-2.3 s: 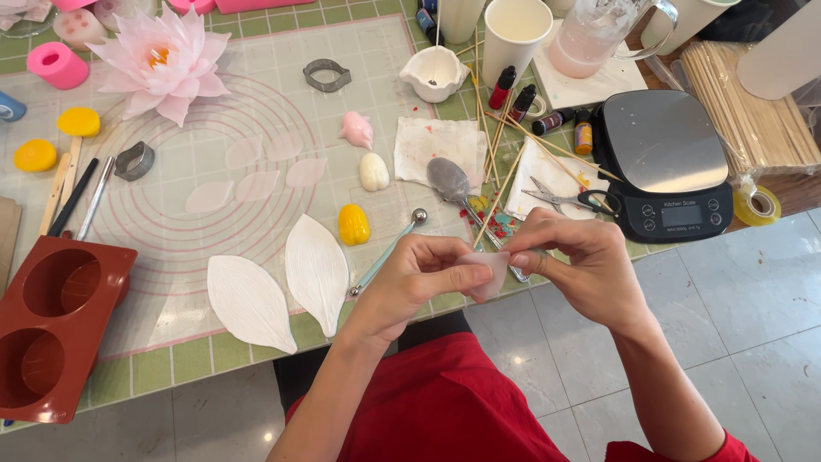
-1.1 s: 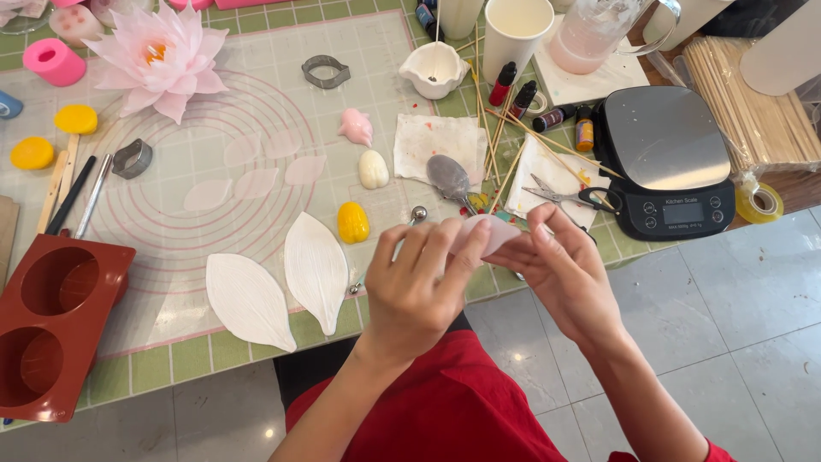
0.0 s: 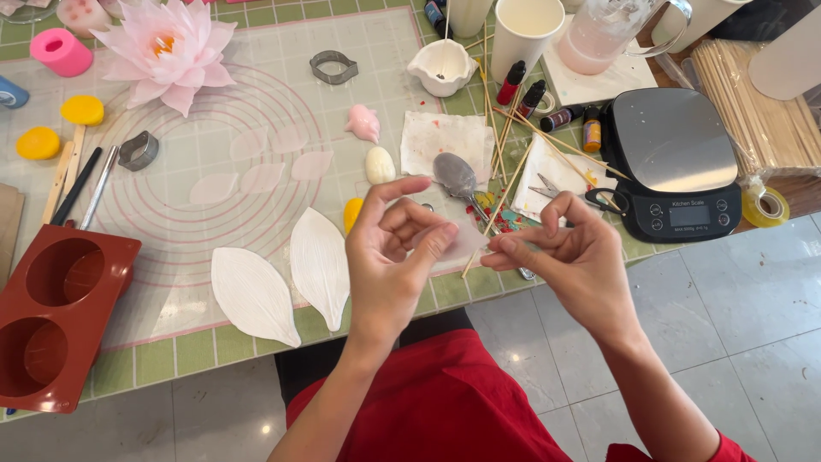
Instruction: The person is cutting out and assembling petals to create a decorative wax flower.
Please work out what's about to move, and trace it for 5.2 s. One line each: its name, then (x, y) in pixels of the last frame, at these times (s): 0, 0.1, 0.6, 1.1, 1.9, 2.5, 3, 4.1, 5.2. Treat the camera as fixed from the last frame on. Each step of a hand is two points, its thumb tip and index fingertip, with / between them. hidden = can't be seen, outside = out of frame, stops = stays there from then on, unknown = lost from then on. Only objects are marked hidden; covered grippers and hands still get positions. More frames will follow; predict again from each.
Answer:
translucent pale pink wax petal: (459, 244) (456, 244) (461, 252) (443, 245) (251, 297) (284, 281) (314, 283) hidden (357, 266)
white paper towel roll: (790, 59) (790, 59) (790, 59) (790, 59) hidden hidden hidden outside outside
left hand: (451, 231)/(429, 183) (445, 228)/(422, 182) (452, 240)/(435, 192) (437, 228)/(418, 187) (243, 280)/(239, 267) (282, 279)/(270, 246) (315, 278)/(299, 240) (622, 83)/(609, 75) (785, 162)/outside
right hand: (513, 241)/(548, 235) (518, 237)/(555, 232) (488, 235)/(510, 219) (496, 235)/(508, 214) (441, 268)/(438, 248) (389, 272)/(384, 257) (385, 273)/(382, 259) outside (812, 110)/outside

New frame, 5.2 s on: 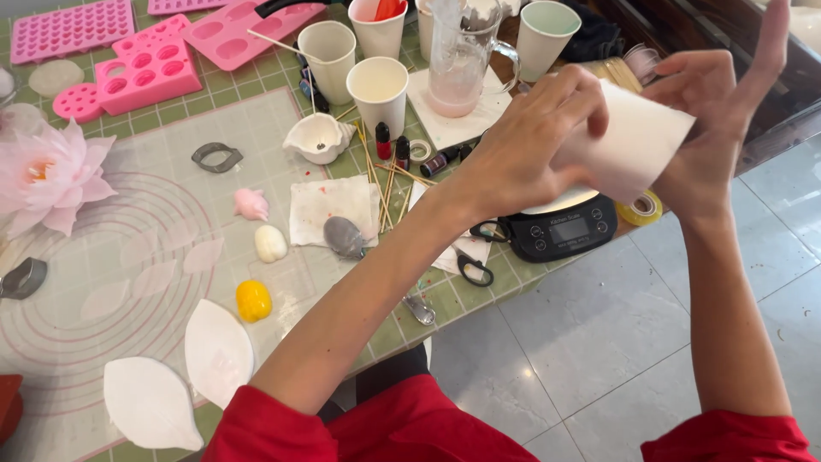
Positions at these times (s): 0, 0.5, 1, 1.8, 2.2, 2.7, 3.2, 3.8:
white paper towel roll: (622, 139) (604, 140) (688, 97) (626, 72) (615, 90) (603, 87) stops
white paper towel sheet: hidden hidden (544, 134) (600, 166) (401, 190) (348, 204) (323, 173) (333, 195)
black-handled scissors: (468, 253) (468, 253) (468, 253) (468, 253) (468, 253) (468, 253) (466, 240) (489, 223)
left hand: (592, 187)/(599, 123) (574, 151)/(561, 119) (526, 184)/(501, 173) (599, 165)/(606, 139) (386, 179)/(380, 121) (311, 177)/(332, 155) (292, 183)/(289, 155) (316, 186)/(311, 204)
right hand: (612, 136)/(774, 34) (576, 120)/(640, 58) (682, 77)/(656, 58) (644, 58)/(654, 40) (642, 58)/(665, 54) (533, 182)/(511, 171) (470, 259)/(489, 226) (503, 246)/(502, 239)

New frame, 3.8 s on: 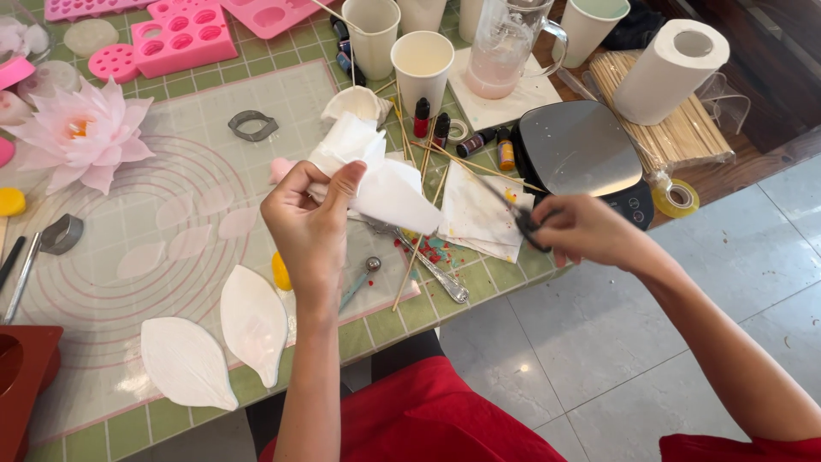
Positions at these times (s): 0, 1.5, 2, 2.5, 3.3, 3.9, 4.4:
white paper towel sheet: (373, 177) (466, 169) (539, 203) (523, 204) (522, 206) (434, 144) (503, 167)
black-handled scissors: (521, 216) (595, 195) (556, 224) (554, 227) (580, 202) (566, 211) (559, 224)
left hand: (358, 166)/(351, 185) (453, 161)/(454, 164) (526, 195)/(534, 186) (509, 190)/(516, 183) (504, 188)/(513, 183) (444, 152)/(449, 141) (486, 189)/(485, 174)
right hand: (538, 239)/(536, 232) (643, 190)/(571, 241) (628, 211)/(544, 273) (622, 204)/(554, 276) (674, 200)/(566, 263) (655, 221)/(549, 272) (649, 224)/(561, 291)

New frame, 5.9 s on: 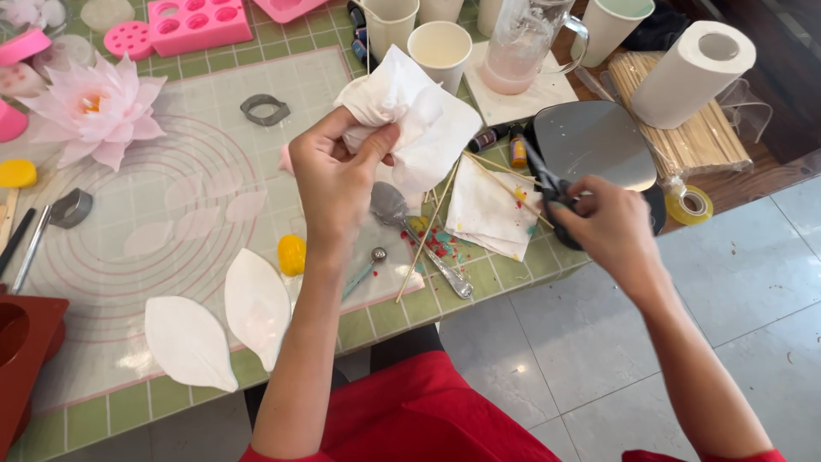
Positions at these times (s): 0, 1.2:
white paper towel sheet: (408, 118) (470, 227)
black-handled scissors: (552, 189) (525, 227)
left hand: (400, 128)/(400, 111) (491, 269)/(484, 237)
right hand: (556, 209)/(571, 199) (527, 255)/(549, 232)

